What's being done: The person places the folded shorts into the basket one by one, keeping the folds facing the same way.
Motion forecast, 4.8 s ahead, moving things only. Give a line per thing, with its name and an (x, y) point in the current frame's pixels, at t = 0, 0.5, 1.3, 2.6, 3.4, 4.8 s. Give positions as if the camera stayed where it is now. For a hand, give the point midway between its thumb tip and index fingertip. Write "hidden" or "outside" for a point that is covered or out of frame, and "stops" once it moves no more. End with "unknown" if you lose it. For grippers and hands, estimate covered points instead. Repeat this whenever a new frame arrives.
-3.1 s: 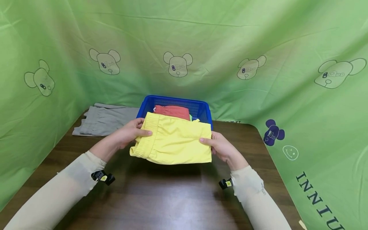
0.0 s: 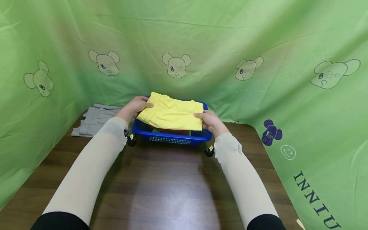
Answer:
left hand: (155, 101) (156, 101) (157, 104) (156, 107) (156, 110) (155, 107)
right hand: (198, 113) (198, 113) (198, 115) (202, 118) (203, 121) (204, 117)

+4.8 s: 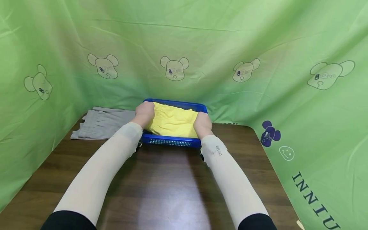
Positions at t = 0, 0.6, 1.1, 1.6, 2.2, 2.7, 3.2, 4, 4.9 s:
left hand: (154, 109) (153, 112) (152, 116) (148, 119) (147, 127) (142, 143) (136, 152) (124, 148) (112, 130)
right hand: (202, 119) (202, 118) (197, 119) (197, 123) (196, 128) (194, 135) (185, 142) (163, 147) (144, 150)

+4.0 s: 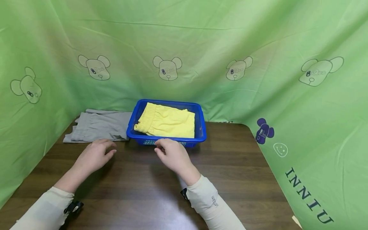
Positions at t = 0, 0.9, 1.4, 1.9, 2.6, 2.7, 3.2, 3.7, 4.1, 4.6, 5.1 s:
folded gray shorts: (100, 126) (100, 126) (100, 126) (100, 126) (102, 129) (102, 130) (102, 133) (102, 136) (103, 138) (103, 138) (102, 142)
left hand: (118, 150) (105, 132) (104, 123) (104, 128) (105, 134) (104, 134) (105, 138) (106, 142) (106, 144) (105, 145) (103, 149)
right hand: (158, 148) (138, 152) (133, 152) (132, 153) (132, 155) (132, 156) (128, 157) (121, 156) (119, 154) (119, 157) (116, 162)

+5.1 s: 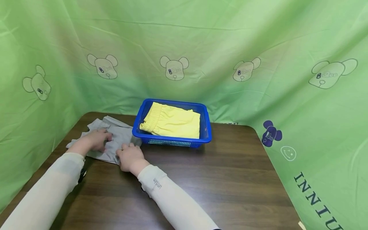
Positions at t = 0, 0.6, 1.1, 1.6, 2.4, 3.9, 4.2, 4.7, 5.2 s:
folded gray shorts: (109, 141) (108, 145) (107, 149) (110, 152) (113, 157) (124, 163) (127, 164) (132, 165) (137, 166)
left hand: (109, 147) (108, 151) (107, 156) (108, 159) (113, 164) (126, 172) (129, 173) (135, 173) (141, 174)
right hand: (121, 160) (119, 166) (117, 172) (118, 176) (126, 182) (146, 185) (150, 186) (156, 187) (162, 188)

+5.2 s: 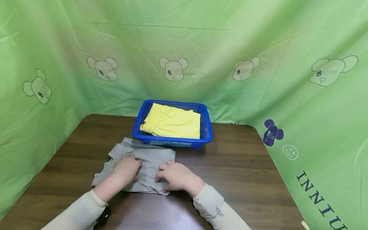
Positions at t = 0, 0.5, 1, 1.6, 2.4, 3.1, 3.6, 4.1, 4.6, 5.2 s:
folded gray shorts: (138, 167) (143, 168) (148, 169) (155, 169) (164, 170) (168, 170) stops
left hand: (142, 175) (147, 175) (152, 177) (160, 178) (171, 178) (171, 179) (167, 175) (162, 172) (160, 169) (160, 170)
right hand: (163, 189) (170, 189) (176, 189) (183, 187) (194, 186) (199, 186) (196, 184) (195, 182) (195, 181) (196, 178)

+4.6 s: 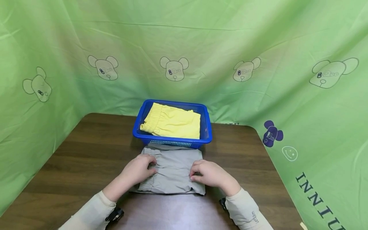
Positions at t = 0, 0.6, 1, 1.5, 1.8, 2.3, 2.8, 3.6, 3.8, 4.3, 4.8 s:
left hand: (160, 169) (160, 169) (160, 168) (155, 165) (153, 165) (151, 163) (148, 163) (149, 163) (149, 163) (150, 164) (152, 167)
right hand: (195, 181) (195, 179) (195, 177) (198, 169) (200, 167) (204, 164) (206, 166) (205, 171) stops

